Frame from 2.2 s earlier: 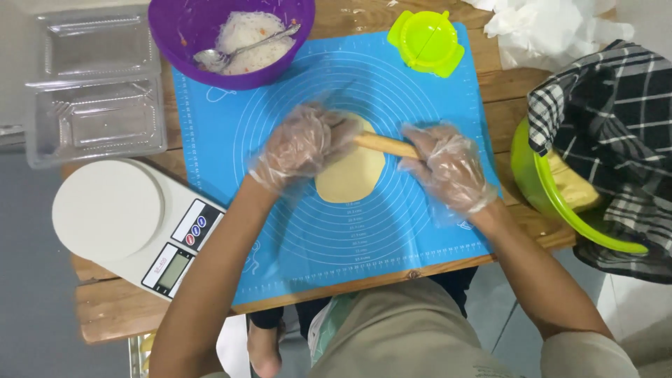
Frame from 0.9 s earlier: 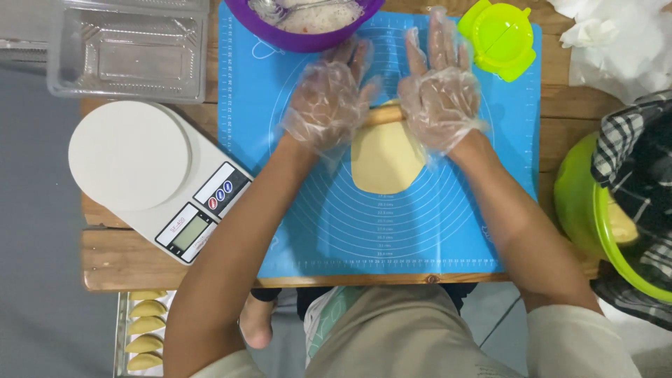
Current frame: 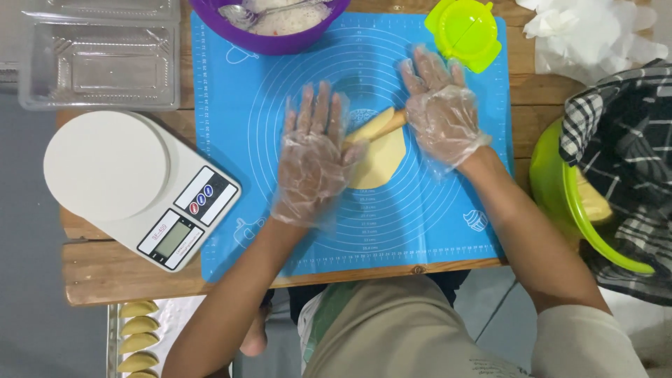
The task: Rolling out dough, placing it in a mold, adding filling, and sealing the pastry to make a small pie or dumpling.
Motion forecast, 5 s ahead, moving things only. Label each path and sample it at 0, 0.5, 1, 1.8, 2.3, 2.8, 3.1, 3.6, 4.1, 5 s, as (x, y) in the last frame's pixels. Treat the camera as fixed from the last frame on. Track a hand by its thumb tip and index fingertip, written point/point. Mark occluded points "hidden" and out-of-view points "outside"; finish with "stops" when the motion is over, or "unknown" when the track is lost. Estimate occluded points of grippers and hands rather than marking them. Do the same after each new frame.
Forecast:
wooden rolling pin: (378, 127) (356, 93) (375, 131) (412, 150) (418, 184) (407, 153) (404, 134) (402, 114) (402, 124) (404, 102)
left hand: (365, 143)/(338, 92) (339, 101)/(313, 102) (362, 153)/(347, 148) (395, 201)/(403, 175) (376, 208)/(377, 173) (392, 143)/(378, 90) (394, 112)/(384, 55) (397, 72)/(386, 22) (392, 82)/(379, 27) (395, 51)/(383, 8)
right hand: (401, 102)/(402, 59) (384, 38)/(388, 4) (386, 66)/(379, 35) (434, 98)/(426, 70) (438, 157)/(443, 152) (437, 121)/(457, 83) (435, 94)/(466, 49) (441, 51)/(478, 12) (448, 73)/(458, 50) (456, 36)/outside

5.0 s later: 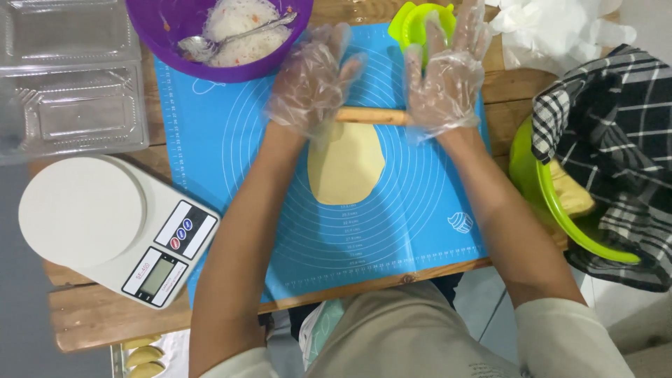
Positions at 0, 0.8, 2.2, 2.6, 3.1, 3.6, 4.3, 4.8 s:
wooden rolling pin: (373, 116) (375, 177) (448, 140) (451, 150) stops
left hand: (359, 66)/(341, 25) (358, 208)/(333, 162) (340, 199)/(309, 182) (347, 191)/(305, 182) (309, 179)/(305, 194) (331, 190)/(330, 173) (330, 187)/(318, 183) (314, 150)/(301, 162)
right hand: (415, 47)/(429, 4) (410, 173)/(411, 136) (461, 173)/(471, 148) (369, 156)/(358, 141) (296, 127)/(312, 129) (331, 140)/(287, 144) (370, 158)/(357, 152) (349, 149)/(343, 141)

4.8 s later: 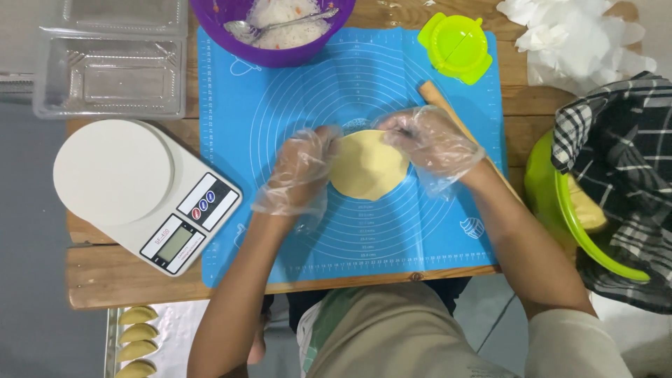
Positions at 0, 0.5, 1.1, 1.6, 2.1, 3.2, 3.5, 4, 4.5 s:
wooden rolling pin: (468, 141) (475, 147) (465, 146) (374, 180) (378, 147) (374, 113) (372, 113) (374, 112) (372, 105)
left hand: (342, 141)/(329, 151) (370, 167)/(361, 136) (341, 168)/(334, 125) (355, 206)/(342, 155) (354, 142)/(329, 101) (347, 87)/(344, 66) (345, 88)/(344, 68) (351, 102)/(338, 82) (336, 116)/(324, 118)
right hand: (381, 140)/(376, 133) (413, 135)/(415, 118) (470, 174)/(479, 156) (407, 188)/(398, 160) (415, 117)/(435, 74) (407, 45)/(427, 13) (414, 43)/(427, 10) (423, 41)/(432, 4) (404, 92)/(418, 110)

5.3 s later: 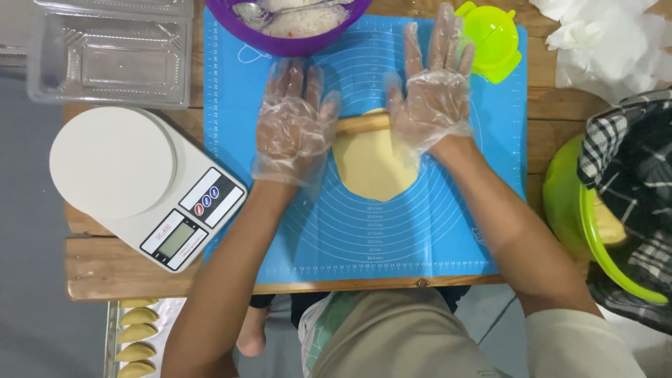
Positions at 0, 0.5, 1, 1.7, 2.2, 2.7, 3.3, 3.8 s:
wooden rolling pin: (363, 123) (359, 111) (380, 115) (417, 158) (437, 131) (440, 132) (438, 165) (441, 159)
flat round piece of dough: (375, 155) (374, 155) (374, 155) (383, 162) stops
left hand: (310, 78)/(328, 68) (299, 80)/(300, 82) (330, 109)/(323, 106) (401, 130)/(400, 90) (420, 56)/(431, 17) (420, 110)/(395, 105) (401, 85)/(441, 69) (443, 95)/(438, 42)
right hand: (386, 77)/(411, 23) (387, 53)/(411, 3) (411, 126)/(409, 91) (452, 149)/(478, 105) (504, 85)/(509, 71) (453, 150)/(461, 126) (468, 169)/(500, 125) (478, 146)/(502, 110)

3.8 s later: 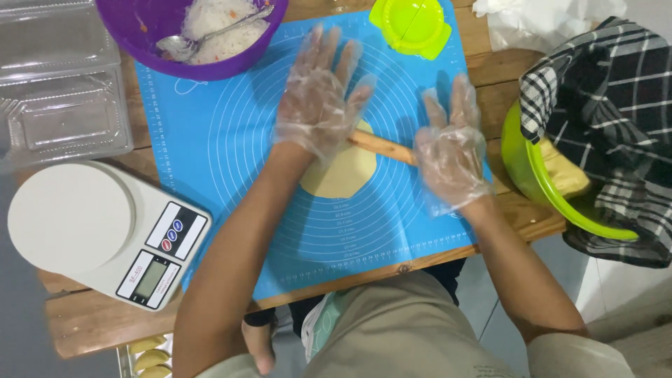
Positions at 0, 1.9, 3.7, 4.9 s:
wooden rolling pin: (384, 148) hidden (484, 130) (484, 130)
flat round piece of dough: (338, 160) (336, 155) (356, 154) (332, 145)
lime green dumpling mold: (411, 21) (406, 24) (312, 166) (312, 166)
left hand: (371, 86)/(356, 36) (278, 119)/(295, 123) (301, 144)/(299, 164) (320, 132)/(311, 113)
right hand: (419, 127)/(429, 88) (428, 109)/(421, 62) (365, 159)/(365, 151) (346, 114)/(342, 107)

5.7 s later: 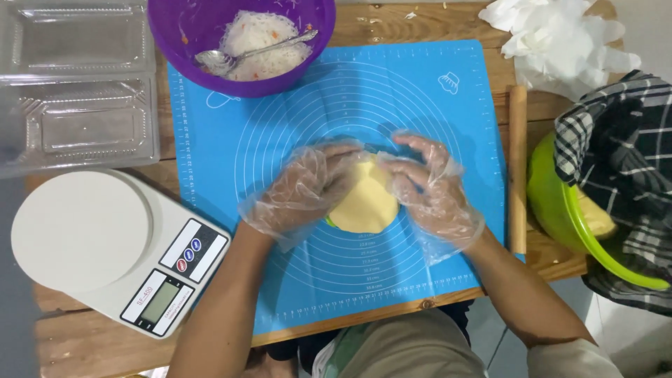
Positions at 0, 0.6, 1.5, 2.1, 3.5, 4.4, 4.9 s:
flat round piece of dough: (363, 195) (366, 201) (368, 202) (372, 200) (387, 208) stops
lime green dumpling mold: (357, 202) (357, 202) (357, 202) (357, 202) hidden hidden (384, 209)
left hand: (366, 166)/(366, 158) (345, 177)/(346, 180) (357, 177)/(349, 166) (363, 186)/(340, 180) (367, 186)/(364, 177) (374, 193)/(354, 194) (380, 197)/(359, 193)
right hand: (394, 180)/(382, 166) (384, 227)/(363, 174) (381, 217)/(370, 176) (382, 218)/(372, 184) (408, 234)/(410, 175) (396, 226)/(371, 181) (395, 220)/(379, 187)

